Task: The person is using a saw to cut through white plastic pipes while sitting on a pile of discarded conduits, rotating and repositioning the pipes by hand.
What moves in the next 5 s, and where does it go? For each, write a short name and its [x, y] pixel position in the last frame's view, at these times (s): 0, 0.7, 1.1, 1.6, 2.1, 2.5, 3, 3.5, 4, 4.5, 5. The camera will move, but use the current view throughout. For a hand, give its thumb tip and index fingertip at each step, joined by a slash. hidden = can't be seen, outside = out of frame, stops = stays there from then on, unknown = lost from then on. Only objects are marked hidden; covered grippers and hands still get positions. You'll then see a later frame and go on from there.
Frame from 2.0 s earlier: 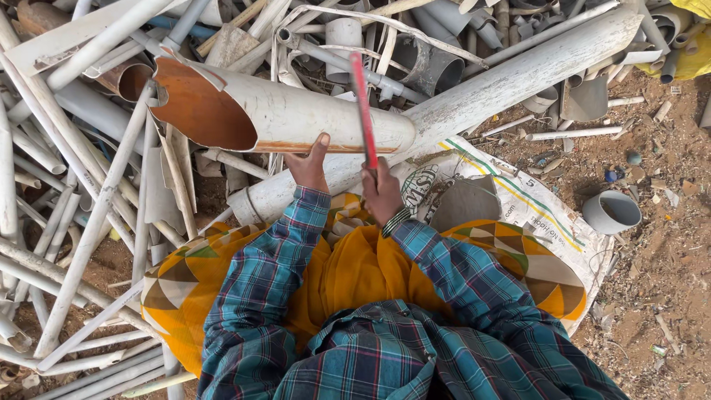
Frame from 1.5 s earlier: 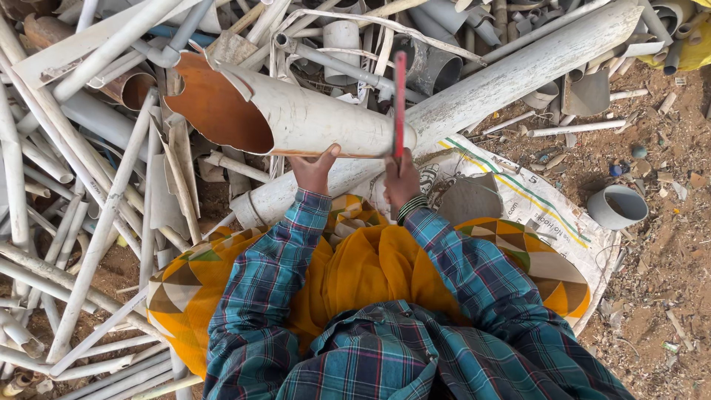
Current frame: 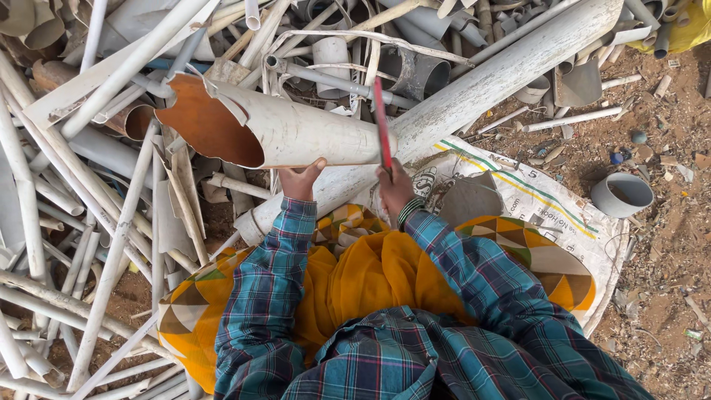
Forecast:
broken white pipe with rust-colored interior: [278, 130] [272, 126] [273, 125] [274, 122] [292, 113] [326, 133] [283, 118] [273, 124] [279, 131] [275, 137] [278, 131]
red saw blade: [382, 131] [382, 123] [383, 121] [392, 133] [389, 140] [384, 123] [362, 120] [352, 116] [354, 114] [397, 129] [367, 119]
left hand: [319, 159]/[293, 140] [316, 167]/[300, 136] [321, 169]/[308, 142] [316, 162]/[304, 136] [330, 155]/[312, 130] [350, 178]/[335, 133] [332, 154]/[317, 139] [328, 154]/[306, 139] [330, 162]/[305, 147] [328, 160]/[308, 152] [329, 158]/[306, 142]
right hand: [376, 169]/[376, 170] [376, 165]/[377, 164] [377, 164]/[377, 162] [380, 165]/[380, 167] [377, 167]/[380, 169] [374, 163]/[376, 165] [362, 169]/[362, 166] [362, 169]/[364, 166] [357, 174]/[362, 169] [378, 165]/[378, 166] [368, 170]/[370, 170]

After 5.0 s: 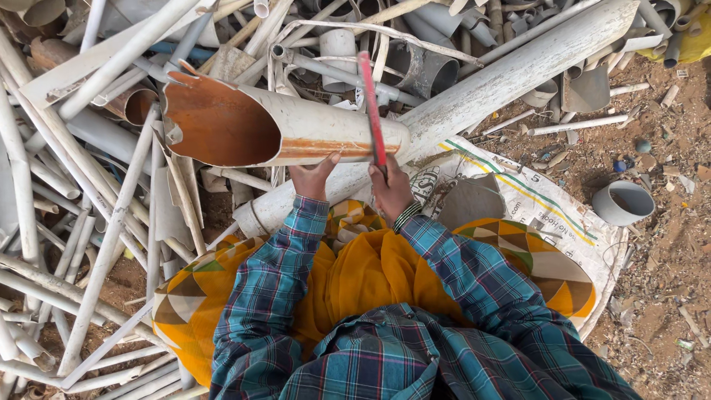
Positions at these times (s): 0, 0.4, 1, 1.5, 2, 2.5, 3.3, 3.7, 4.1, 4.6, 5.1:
broken white pipe with rust-colored interior: [284, 128] [283, 131] [277, 125] [271, 129] [289, 128] [291, 128] [278, 121] [283, 121] [279, 120] [287, 124] [303, 113]
red saw blade: [373, 117] [380, 124] [376, 125] [395, 135] [399, 126] [385, 120] [404, 144] [404, 142] [398, 127] [403, 128] [404, 129]
left hand: [335, 156]/[312, 139] [334, 155]/[307, 138] [327, 151]/[298, 139] [322, 151]/[290, 140] [338, 163]/[324, 145] [336, 162]/[321, 142] [331, 154]/[311, 138] [334, 155]/[319, 141] [330, 157]/[314, 141] [335, 162]/[320, 141] [353, 152]/[337, 136]
right hand: [374, 168]/[376, 169] [375, 170]/[376, 170] [372, 173]/[374, 171] [378, 172]/[380, 174] [383, 163]/[384, 162] [378, 164]/[376, 165] [385, 169]/[386, 172] [385, 166]/[383, 168] [383, 165]/[381, 165] [390, 155]/[389, 158] [395, 159]/[397, 162]

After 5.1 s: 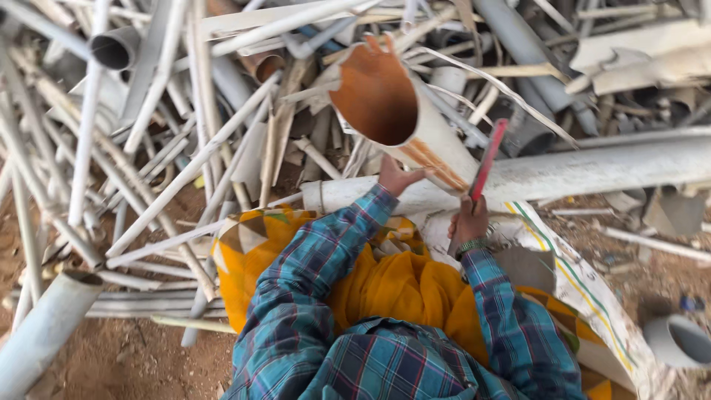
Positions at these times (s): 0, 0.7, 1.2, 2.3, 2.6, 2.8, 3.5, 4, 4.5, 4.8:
broken white pipe with rust-colored interior: [400, 120] [412, 110] [413, 113] [426, 112] [411, 112] [422, 111] [413, 115] [408, 108] [413, 109] [414, 110]
red saw blade: [484, 170] [482, 162] [483, 178] [483, 141] [482, 169] [476, 136] [480, 154] [472, 143] [471, 144] [483, 171]
left hand: [431, 172]/[420, 152] [440, 166]/[415, 131] [440, 167]/[416, 130] [449, 171]/[420, 127] [440, 164]/[415, 126] [446, 170]/[418, 127] [439, 166]/[411, 124] [439, 163]/[414, 129] stops
right hand: [465, 194]/[465, 198] [460, 193]/[458, 194] [461, 194]/[460, 197] [463, 185]/[461, 185] [462, 190]/[460, 193] [459, 187]/[456, 184] [465, 185]/[463, 190] [457, 185]/[454, 187] [454, 189]/[450, 187] [464, 189]/[459, 193]

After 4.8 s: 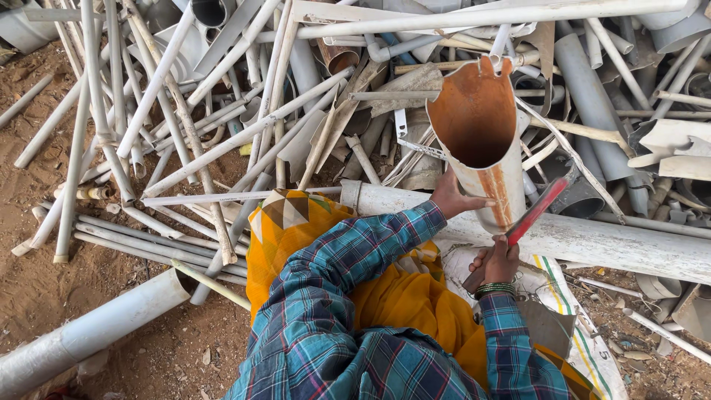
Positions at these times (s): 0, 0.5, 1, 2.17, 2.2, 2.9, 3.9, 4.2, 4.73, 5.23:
broken white pipe with rust-colored interior: [480, 142] [485, 146] [484, 146] [473, 142] [475, 146] [470, 140] [446, 136] stops
red saw blade: [526, 222] [534, 201] [535, 189] [520, 228] [523, 223] [520, 214] [511, 219] [522, 220] [514, 220] [511, 206]
left hand: [491, 202]/[475, 160] [491, 206]/[475, 157] [490, 208]/[478, 161] [486, 203]/[474, 162] [486, 204]/[474, 162] [482, 201]/[471, 163] [464, 194]/[456, 170] [460, 201]/[458, 180] [459, 197]/[453, 175] [455, 195]/[449, 178]
right hand: [500, 233]/[493, 235] [500, 229]/[496, 230] [502, 229]/[498, 226] [493, 235]/[488, 238] [493, 234]/[488, 237] [493, 230]/[489, 231] [479, 234]/[477, 238] [489, 236]/[486, 239] [482, 233]/[478, 234] [480, 231]/[475, 234]

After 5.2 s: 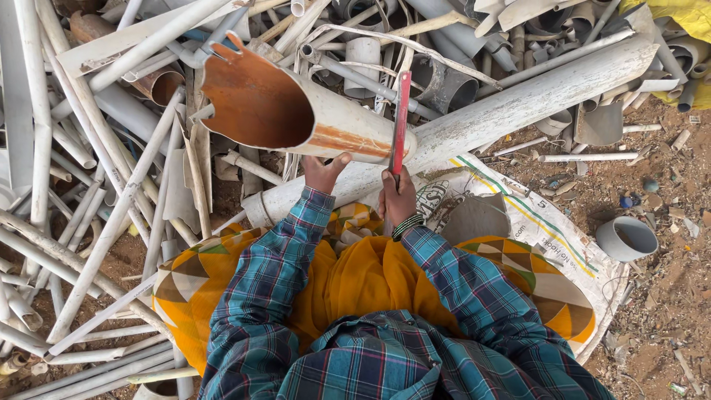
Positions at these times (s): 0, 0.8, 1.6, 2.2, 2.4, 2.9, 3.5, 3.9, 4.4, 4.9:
broken white pipe with rust-colored interior: [307, 113] [314, 134] [314, 136] [308, 134] [313, 135] [322, 131] [343, 114] [338, 116] stops
red saw blade: [399, 133] [392, 122] [390, 117] [390, 129] [403, 143] [397, 133] [411, 166] [402, 142] [407, 151] [413, 166]
left hand: [350, 154]/[337, 142] [350, 175]/[342, 144] [346, 177]/[344, 174] [338, 174]/[336, 162] [342, 172]/[339, 161] [354, 179]/[341, 142] [366, 166]/[350, 124] stops
right hand: [389, 172]/[387, 176] [385, 173]/[381, 173] [389, 176]/[385, 176] [385, 175]/[387, 175] [392, 177]/[393, 178] [391, 180]/[388, 181] [402, 181]/[399, 185] [397, 183]/[391, 183] [399, 183]/[394, 186] [403, 184]/[401, 189]

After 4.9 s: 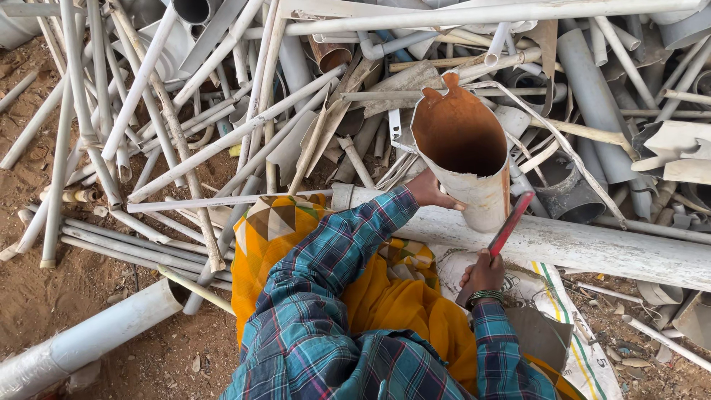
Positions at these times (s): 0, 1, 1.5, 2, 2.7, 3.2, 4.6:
red saw blade: [502, 237] [513, 221] [517, 199] [517, 203] [508, 225] [521, 204] [511, 201]
right hand: [483, 246]/[477, 248] [485, 241]/[478, 241] [484, 239]/[477, 235] [485, 237]/[480, 233] [486, 238]/[477, 238] [489, 235]/[482, 234] [479, 235]/[475, 231]

